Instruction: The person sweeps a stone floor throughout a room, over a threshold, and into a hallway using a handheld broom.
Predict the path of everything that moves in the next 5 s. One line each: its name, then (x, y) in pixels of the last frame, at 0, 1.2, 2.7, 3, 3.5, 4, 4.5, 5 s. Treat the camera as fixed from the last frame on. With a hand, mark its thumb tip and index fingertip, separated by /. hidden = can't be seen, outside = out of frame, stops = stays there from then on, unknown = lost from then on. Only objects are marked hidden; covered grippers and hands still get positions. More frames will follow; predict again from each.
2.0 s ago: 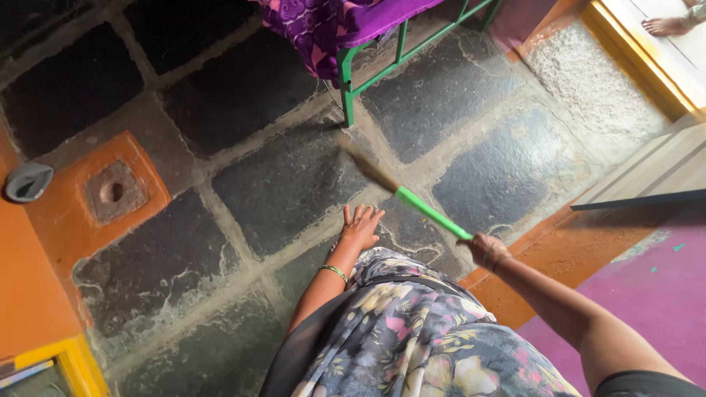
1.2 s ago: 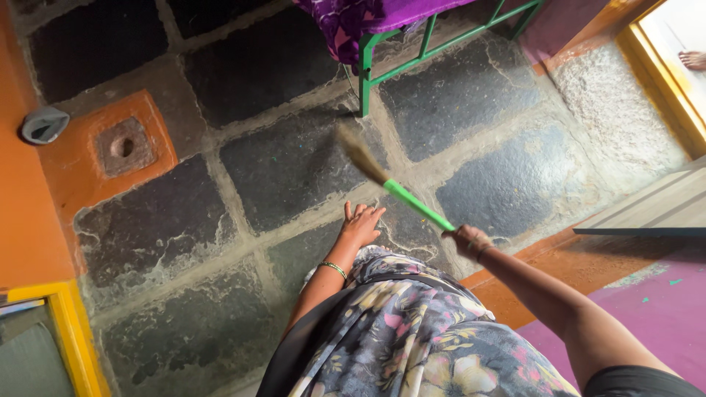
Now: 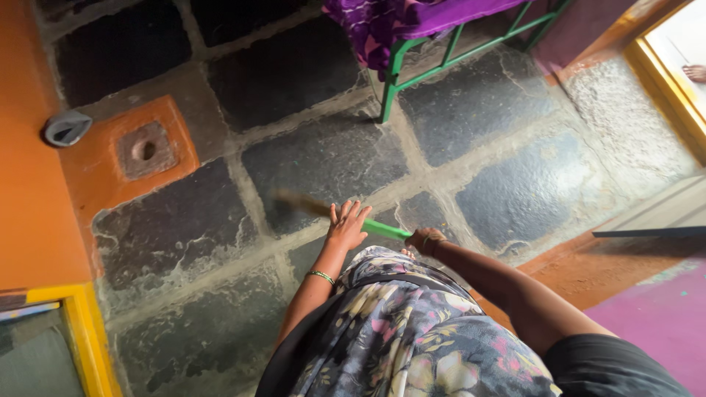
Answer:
grass broom with green handle: (368, 225) (300, 220) (252, 128) (226, 77) (300, 67) (293, 103) (349, 143) (379, 145)
left hand: (365, 236)/(369, 207) (292, 222)/(293, 192) (235, 106)/(238, 79) (213, 88)/(219, 61) (224, 89)/(240, 69) (266, 115)/(288, 99) (288, 129)/(311, 114) (318, 139)/(342, 128)
right hand: (413, 245)/(404, 246) (328, 226)/(332, 223) (274, 131)/(278, 130) (263, 95)/(262, 95) (283, 102)/(285, 95) (289, 154)/(286, 147) (346, 193)/(341, 186) (375, 202)/(369, 191)

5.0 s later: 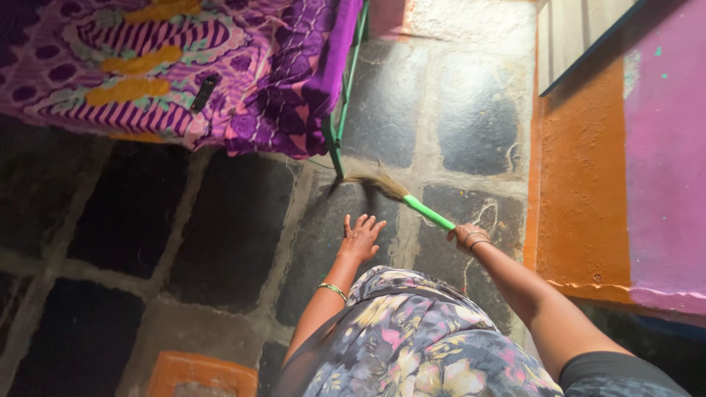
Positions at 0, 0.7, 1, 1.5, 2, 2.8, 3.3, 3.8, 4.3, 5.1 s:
grass broom with green handle: (411, 202) (440, 196) (445, 217) (388, 210) (423, 201) (437, 222) (468, 168) (538, 240) (441, 151) (512, 155)
left hand: (376, 249)/(383, 221) (385, 238)/(400, 213) (372, 240)/(388, 215) (361, 246)/(377, 220) (364, 246)/(380, 222) (387, 240)/(401, 215) (426, 232)/(441, 207) (431, 220)/(446, 197) (420, 182)/(431, 158) (409, 131)/(416, 111)
right hand: (463, 240)/(446, 238) (473, 279)/(462, 264) (443, 279)/(443, 266) (387, 255)/(383, 248) (417, 263)/(415, 255) (410, 249)/(408, 240) (477, 246)/(490, 218) (515, 266)/(513, 271) (466, 200)/(464, 189) (496, 168)/(499, 168)

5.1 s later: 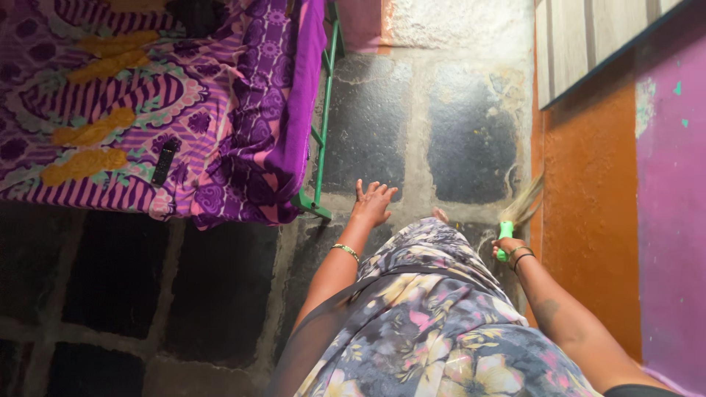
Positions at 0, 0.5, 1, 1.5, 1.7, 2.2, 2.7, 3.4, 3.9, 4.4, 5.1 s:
grass broom with green handle: (506, 226) (462, 124) (390, 101) (417, 71) (400, 93) (407, 175) (460, 172) (431, 195) (434, 200) (463, 198) (440, 154)
left hand: (388, 214)/(394, 188) (384, 164)/(384, 136) (392, 158)/(383, 132) (393, 171)/(377, 143) (395, 180)/(376, 154) (431, 235)/(408, 211) (474, 267)/(449, 244) (485, 257)/(457, 240) (501, 241)/(471, 228) (499, 228)/(470, 214) (498, 211)/(470, 196)
right hand: (488, 240)/(492, 241) (450, 156)/(454, 156) (469, 117)/(450, 107) (440, 99)/(444, 97) (436, 116)/(439, 117) (461, 171)/(456, 171) (525, 192)/(511, 184) (493, 217)/(472, 202) (485, 199)/(465, 194) (541, 159)/(523, 171) (498, 121)/(488, 130)

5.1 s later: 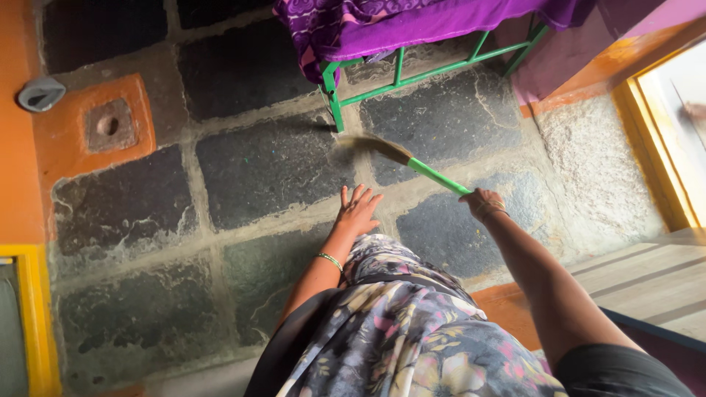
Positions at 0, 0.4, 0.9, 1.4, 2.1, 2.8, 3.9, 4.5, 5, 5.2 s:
grass broom with green handle: (415, 163) (444, 181) (399, 156) (494, 198) (561, 163) (564, 189) outside outside outside outside
left hand: (376, 225)/(379, 195) (381, 212)/(391, 185) (379, 194)/(393, 168) (402, 183)/(427, 163) (485, 164)/(514, 149) (548, 165)/(578, 156) (672, 90)/outside outside outside outside
right hand: (467, 200)/(456, 198) (469, 252)/(468, 237) (415, 216)/(416, 205) (447, 246)/(452, 250) (521, 202)/(519, 203) (575, 247)/(565, 239) (651, 129)/(655, 120) outside outside outside

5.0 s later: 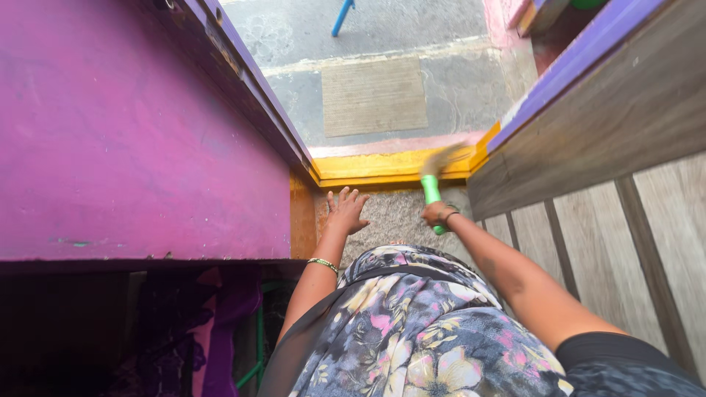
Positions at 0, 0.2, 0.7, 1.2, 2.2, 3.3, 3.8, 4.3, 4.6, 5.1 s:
grass broom with green handle: (429, 181) (374, 153) (415, 154) (395, 106) (393, 70) (351, 119) (378, 112) (389, 101) (376, 151) (362, 190)
left hand: (369, 225)/(367, 196) (371, 215)/(369, 186) (377, 193)/(372, 160) (389, 184)/(385, 155) (384, 144)/(387, 109) (370, 139)/(352, 121) (397, 159)/(373, 138) (397, 184)/(373, 169) (398, 224)/(371, 211) (399, 252)/(370, 239)
right hand: (426, 220)/(417, 211) (413, 205)/(404, 197) (404, 189)/(400, 181) (428, 175)/(429, 149) (426, 136)/(427, 118) (415, 135)/(399, 135) (441, 127)/(428, 129) (431, 132)/(423, 132) (405, 183)/(399, 181) (399, 226)/(393, 228)

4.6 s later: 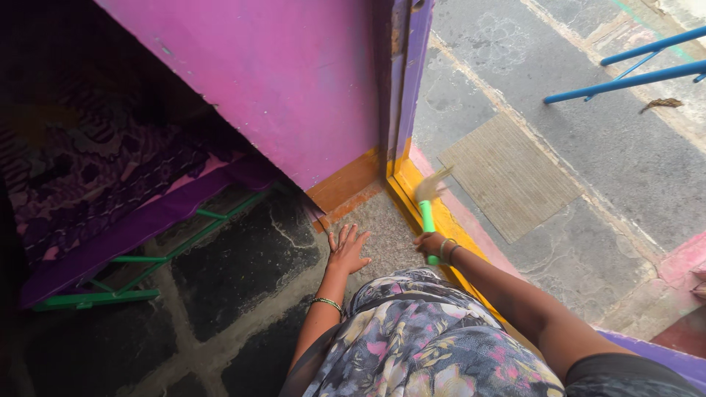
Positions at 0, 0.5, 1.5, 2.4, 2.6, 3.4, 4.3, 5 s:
grass broom with green handle: (425, 206) (383, 214) (359, 242) (328, 249) (305, 278) (268, 324) (180, 337) (157, 299)
left hand: (369, 262)/(367, 233) (345, 276)/(343, 245) (344, 282)/(340, 249) (309, 295)/(302, 265) (303, 306)/(295, 278) (270, 348)/(247, 323) (185, 349)/(157, 340) (148, 352)/(125, 337)
right hand: (411, 248)/(410, 242) (370, 264)/(367, 260) (366, 295)/(358, 287) (369, 291)/(357, 273) (343, 303)/(330, 294) (310, 284)/(310, 287) (218, 304)/(216, 312) (203, 282)/(197, 289)

